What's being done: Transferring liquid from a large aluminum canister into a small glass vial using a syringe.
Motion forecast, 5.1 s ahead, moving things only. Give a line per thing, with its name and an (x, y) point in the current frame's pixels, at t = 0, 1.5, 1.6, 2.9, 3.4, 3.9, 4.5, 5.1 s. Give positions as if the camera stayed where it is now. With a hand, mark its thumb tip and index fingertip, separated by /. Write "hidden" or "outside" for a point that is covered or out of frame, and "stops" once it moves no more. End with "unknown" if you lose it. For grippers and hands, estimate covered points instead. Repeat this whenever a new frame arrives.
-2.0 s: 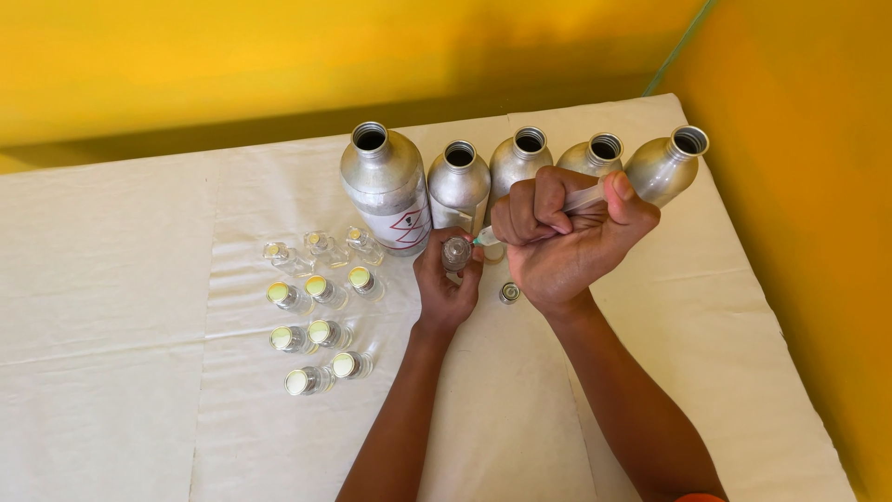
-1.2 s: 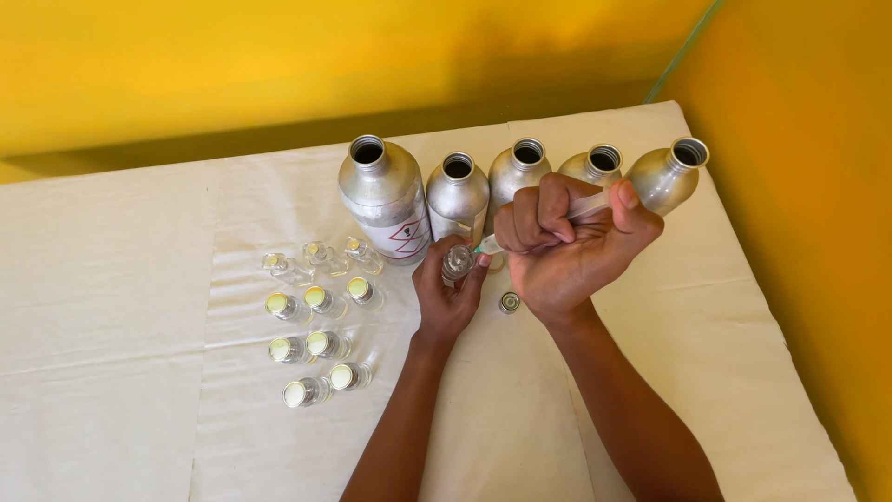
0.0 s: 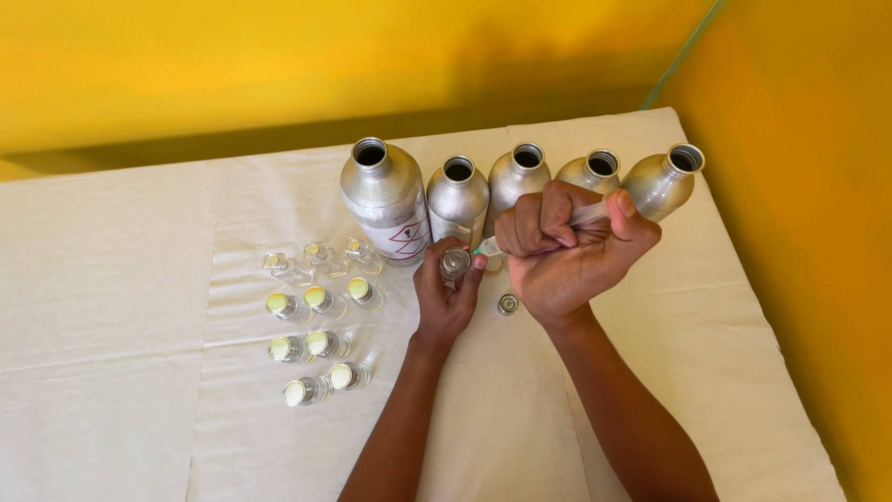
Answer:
right hand: (622, 198)/(575, 241) (618, 203)/(578, 244) (617, 202)/(580, 243) (617, 205)/(584, 244) (603, 230)/(564, 237) (599, 207)/(554, 203) (611, 210)/(559, 190) (623, 217)/(575, 190)

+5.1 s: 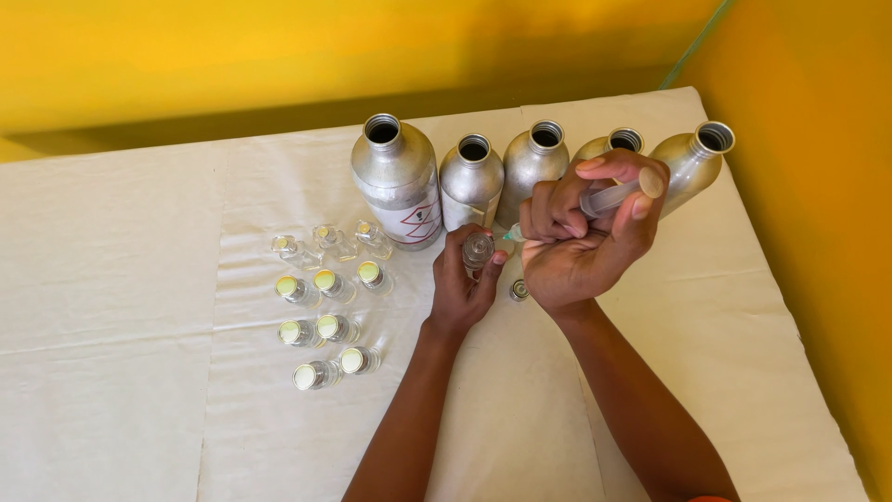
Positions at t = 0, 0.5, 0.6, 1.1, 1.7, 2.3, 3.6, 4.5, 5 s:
clear plastic syringe with green needle hub: (585, 206) (568, 207) (571, 207) (577, 206) (846, 155) outside outside outside outside
right hand: (657, 197)/(605, 169) (632, 192)/(580, 173) (640, 195)/(588, 174) (644, 197)/(590, 185) outside/(870, 169) outside outside outside outside

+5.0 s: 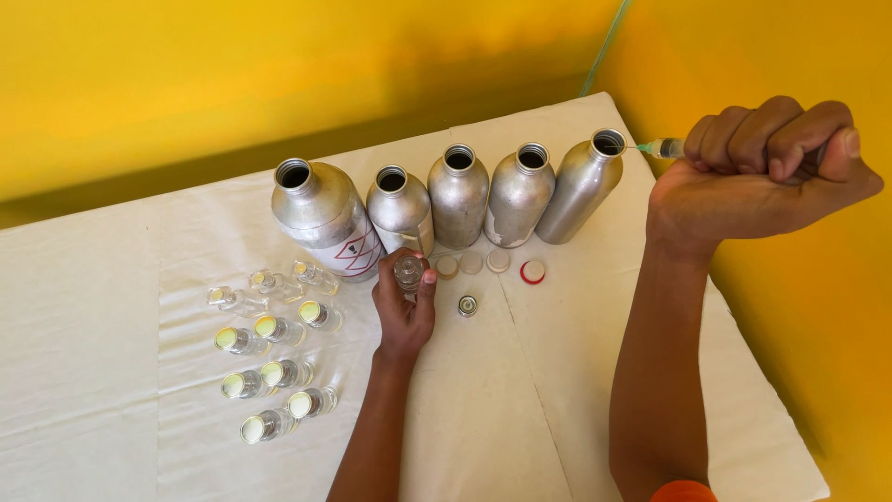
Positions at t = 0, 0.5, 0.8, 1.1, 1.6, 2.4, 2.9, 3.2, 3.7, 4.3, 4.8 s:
clear plastic syringe with green needle hub: (742, 149) (690, 99) (674, 93) (680, 87) (686, 83) (687, 89) (683, 85) (688, 90) (683, 88) (710, 100) (741, 144)
right hand: (861, 141)/(792, 169) (757, 82)/(724, 76) (730, 64)/(698, 65) (745, 48)/(700, 46) (751, 51)/(705, 49) (757, 56)/(703, 77) (736, 54)/outside (754, 55)/(738, 3) (744, 54)/(703, 30) (825, 112)/(710, 91) (859, 163)/(758, 156)

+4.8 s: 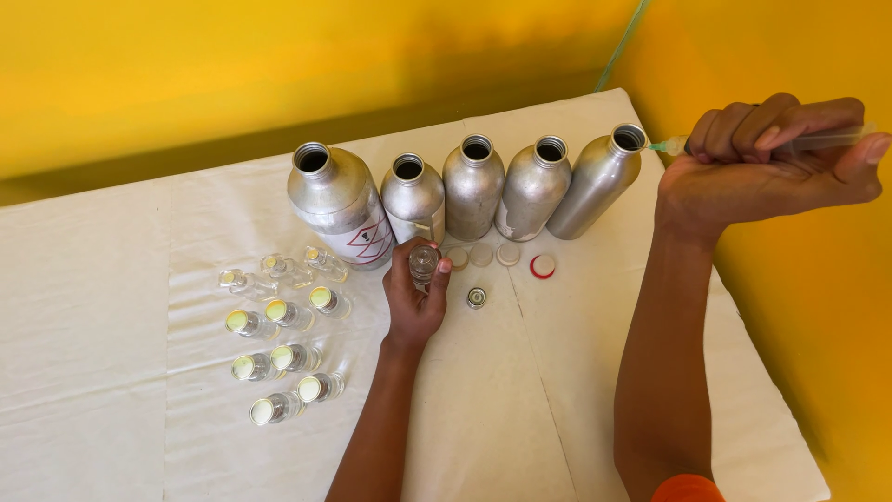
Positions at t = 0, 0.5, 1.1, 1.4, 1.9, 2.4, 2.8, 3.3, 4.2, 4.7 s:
clear plastic syringe with green needle hub: (769, 142) (755, 145) (755, 144) (748, 142) (749, 136) (766, 133) (795, 154) (530, 343) (529, 318) (529, 318)
small clear glass vial: (422, 265) (423, 264) (423, 265) (423, 265) (422, 263) (422, 263) (422, 263) (445, 271) (422, 305) (425, 307)
shiny metal vial cap with applicator stick: (475, 297) (475, 297) (475, 297) (475, 297) (475, 297) (475, 297) (475, 297) (475, 297) (468, 278) (467, 281)
left hand: (447, 262)/(431, 245) (447, 263)/(431, 244) (447, 262)/(431, 243) (448, 262)/(432, 245) (447, 261)/(432, 243) (445, 260)/(431, 244) (444, 261)/(432, 245) (469, 270)/(455, 247) (449, 306)/(427, 276) (440, 312)/(428, 279)
right hand: outside/(785, 155) (876, 166)/(775, 158) (872, 162)/(776, 155) (833, 161)/(767, 142) (836, 155)/(780, 111) (863, 147)/(803, 102) (880, 170)/(793, 116) (489, 359)/(486, 343) (463, 290)/(468, 266) (457, 292)/(467, 270)

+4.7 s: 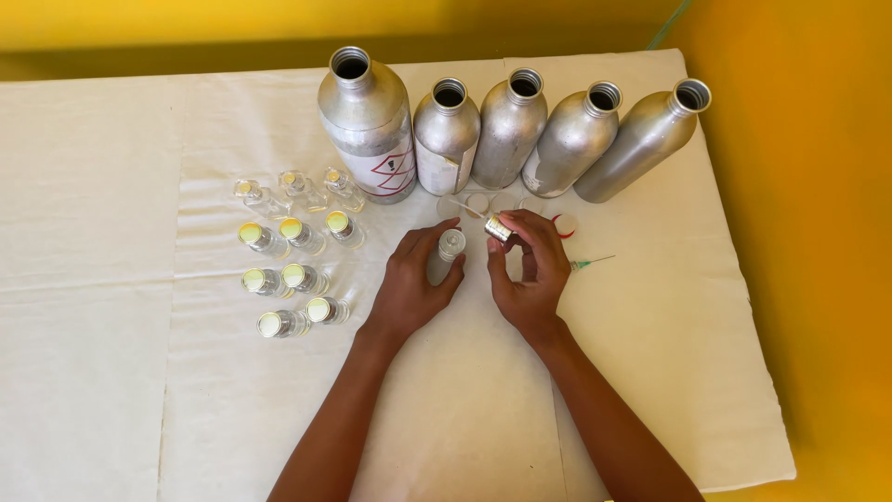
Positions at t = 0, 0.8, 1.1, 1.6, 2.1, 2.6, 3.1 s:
small clear glass vial: (447, 251) (452, 256) (455, 268) (459, 263) (451, 264) (446, 273) (445, 272)
shiny metal vial cap with applicator stick: (498, 229) (475, 247) (469, 260) (474, 245) (469, 247) (459, 261) (459, 261)
left hand: (463, 258)/(455, 223) (468, 265)/(457, 237) (481, 274)/(475, 252) (449, 239)/(466, 237) (445, 236)/(461, 247) stops
right hand: (487, 238)/(502, 214) (478, 256)/(484, 233) (469, 272)/(471, 252) (470, 258)/(475, 241) (460, 260)/(471, 249) (448, 274)/(459, 263) (447, 277)/(465, 263)

